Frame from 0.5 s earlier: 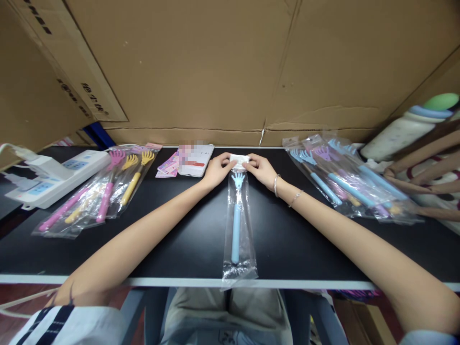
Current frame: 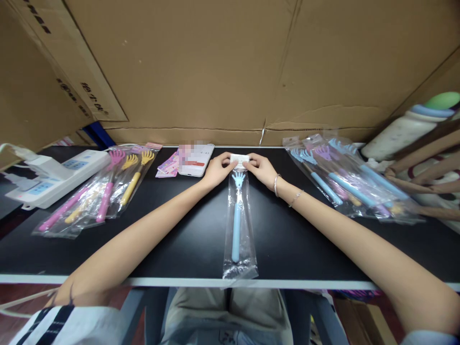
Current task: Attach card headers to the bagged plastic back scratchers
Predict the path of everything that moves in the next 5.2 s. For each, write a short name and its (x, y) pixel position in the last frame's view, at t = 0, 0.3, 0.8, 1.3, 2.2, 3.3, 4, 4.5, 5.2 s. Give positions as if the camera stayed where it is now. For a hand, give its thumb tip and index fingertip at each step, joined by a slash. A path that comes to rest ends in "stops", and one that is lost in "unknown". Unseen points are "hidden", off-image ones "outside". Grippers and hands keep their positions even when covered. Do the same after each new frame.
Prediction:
left hand: (239, 162)/(237, 161) (239, 164)/(237, 160) (239, 165)/(236, 161) (238, 165)/(236, 160) (237, 164)/(234, 159) (232, 155)/(233, 160) stops

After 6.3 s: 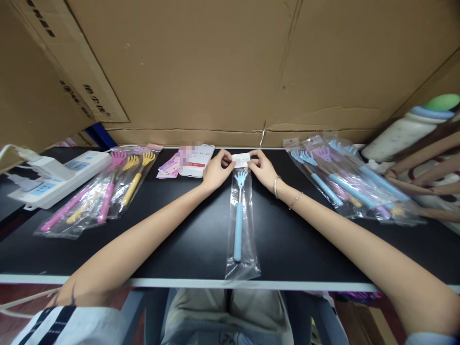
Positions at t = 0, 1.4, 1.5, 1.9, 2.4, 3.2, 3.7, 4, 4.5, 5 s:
bagged blue back scratcher: (239, 218) (229, 215) (230, 216) (240, 217) (241, 218) (240, 215) (240, 216) (242, 216) stops
left hand: (234, 163)/(231, 161) (235, 161)/(236, 163) (236, 162)/(237, 165) (238, 164)/(239, 166) (237, 164)/(238, 163) stops

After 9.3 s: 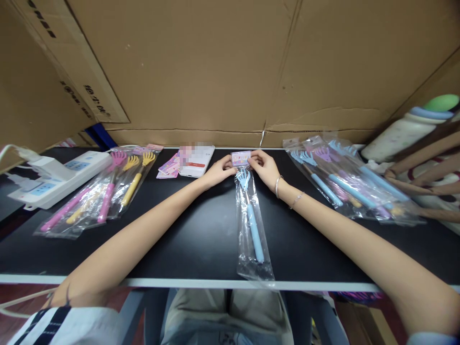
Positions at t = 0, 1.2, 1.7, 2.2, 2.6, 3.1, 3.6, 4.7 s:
bagged blue back scratcher: (252, 216) (252, 215) (252, 217) (253, 216) (254, 216) (250, 216) (239, 220) (241, 224)
pink and white header card: (241, 158) (241, 159) (241, 158) (242, 158) (242, 159) (240, 159) (239, 165) (238, 171)
left hand: (238, 171)/(241, 162) (238, 172)/(242, 164) (236, 172)/(241, 165) (237, 172)/(241, 165) (237, 165)/(240, 165) (236, 163)/(235, 163) (235, 166)/(228, 172) (231, 168)/(226, 176)
right hand: (245, 160)/(248, 158) (246, 160)/(248, 158) (247, 160)/(249, 158) (248, 160)/(249, 157) (246, 160)/(249, 158) (246, 162)/(248, 162) (246, 166)/(247, 170) (246, 169)/(245, 168)

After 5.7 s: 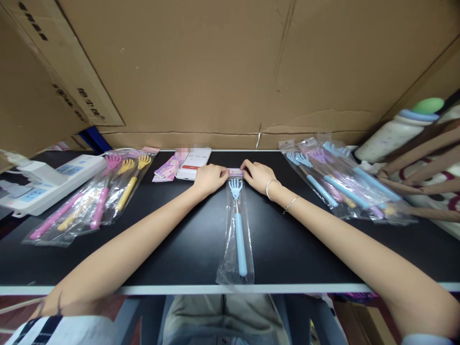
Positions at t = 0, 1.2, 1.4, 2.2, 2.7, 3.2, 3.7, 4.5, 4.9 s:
bagged blue back scratcher: (238, 226) (238, 226) (238, 226) (239, 226) (233, 221) (139, 187) (123, 188) (107, 190) (107, 190)
pink and white header card: (235, 173) (235, 173) (235, 174) (238, 169) (240, 159) (171, 129) (154, 137) (128, 151) (128, 151)
left hand: (228, 171)/(224, 177) (229, 171)/(224, 177) (229, 171)/(224, 177) (242, 181)/(232, 177) (241, 177)/(240, 170) (169, 140)/(173, 143) unknown
right hand: (243, 171)/(242, 169) (243, 171)/(242, 170) (243, 171)/(242, 170) (246, 171)/(244, 168) (252, 164)/(248, 165) (255, 162)/(249, 163) (253, 163)/(248, 165) (252, 167)/(246, 167) (251, 168)/(246, 169)

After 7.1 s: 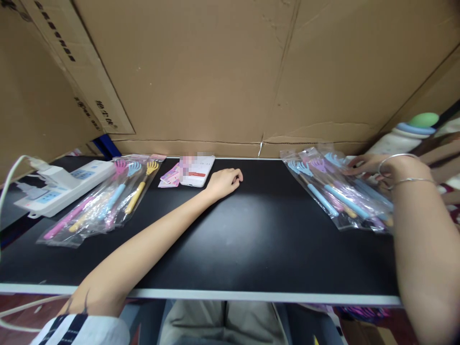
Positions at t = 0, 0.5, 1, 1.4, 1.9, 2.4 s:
bagged blue back scratcher: (362, 186) (367, 181) (288, 189) (264, 195) (258, 200) (240, 197)
left hand: (235, 182)/(240, 181) (235, 180)/(239, 180) (235, 180)/(239, 181) (235, 179)/(239, 178) (240, 179)/(245, 175) (240, 179)/(245, 170)
right hand: (340, 148)/(354, 167) (350, 166)/(356, 160) (270, 182)/(268, 173) (250, 178)/(254, 173) (249, 184)/(249, 176) (248, 176)/(250, 168)

